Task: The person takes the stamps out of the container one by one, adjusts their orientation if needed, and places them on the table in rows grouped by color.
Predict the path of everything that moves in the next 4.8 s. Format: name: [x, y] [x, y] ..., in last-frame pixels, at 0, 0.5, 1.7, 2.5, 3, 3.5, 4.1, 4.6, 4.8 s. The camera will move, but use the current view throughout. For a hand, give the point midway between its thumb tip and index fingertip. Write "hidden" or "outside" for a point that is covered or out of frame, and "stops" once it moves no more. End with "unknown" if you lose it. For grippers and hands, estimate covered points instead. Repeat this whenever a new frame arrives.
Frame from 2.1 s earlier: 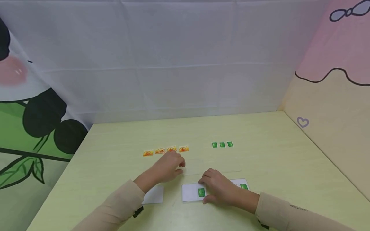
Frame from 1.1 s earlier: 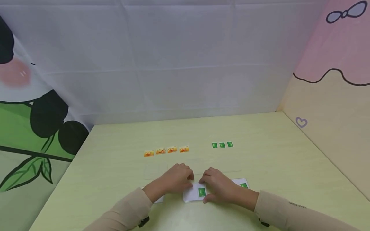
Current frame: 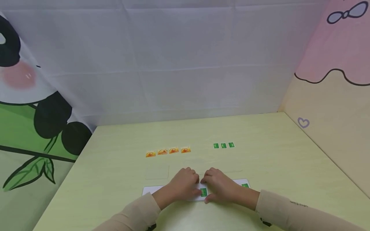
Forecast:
green stamp: [204, 192] [204, 191] [203, 191] [199, 189] [198, 187] [196, 185] [194, 185] [194, 183] [193, 181]
left hand: [193, 188] [196, 189] [195, 188] [195, 188] [194, 187] [192, 185] [189, 185] [188, 180] [188, 178]

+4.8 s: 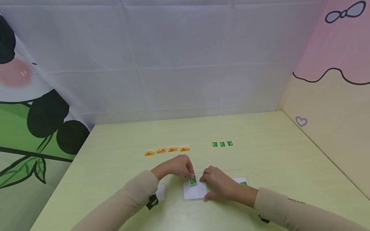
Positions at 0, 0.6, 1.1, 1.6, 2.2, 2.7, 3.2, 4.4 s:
green stamp: [193, 180] [193, 174] [192, 169] [195, 165] [198, 160] [200, 158] [204, 155] [206, 152]
left hand: [188, 177] [187, 172] [187, 167] [189, 163] [193, 158] [195, 155] [198, 152] [200, 149]

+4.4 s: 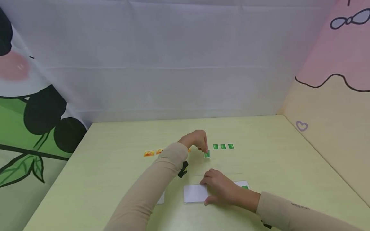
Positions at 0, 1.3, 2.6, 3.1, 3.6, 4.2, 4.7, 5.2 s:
left hand: [201, 151] [203, 147] [200, 143] [200, 143] [200, 145] [198, 147] stops

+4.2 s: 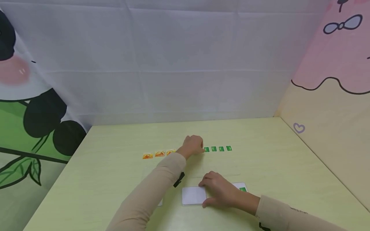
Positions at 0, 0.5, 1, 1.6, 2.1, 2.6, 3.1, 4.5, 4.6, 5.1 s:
left hand: [197, 149] [197, 150] [198, 152] [200, 154] [204, 157] [205, 159] [208, 163] [214, 173] [214, 173] [217, 176]
right hand: [195, 195] [197, 194] [200, 192] [204, 192] [207, 193] [209, 193] [211, 193] [222, 189] [223, 188] [226, 189]

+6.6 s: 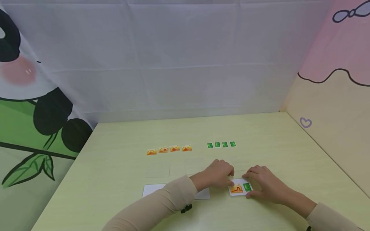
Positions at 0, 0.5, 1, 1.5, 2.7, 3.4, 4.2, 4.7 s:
orange stamp: [236, 189] [236, 189] [237, 189] [237, 189] [235, 186] [233, 184] [232, 187] [228, 189]
left hand: [228, 181] [228, 185] [228, 186] [227, 185] [224, 184] [224, 181] [224, 183] [220, 184]

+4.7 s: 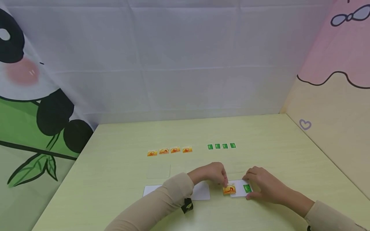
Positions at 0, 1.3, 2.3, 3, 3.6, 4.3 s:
orange stamp: [229, 189] [218, 181] [203, 180] [194, 180] [184, 179] [172, 176]
left hand: [220, 185] [210, 176] [195, 176] [186, 176] [176, 175] [163, 172]

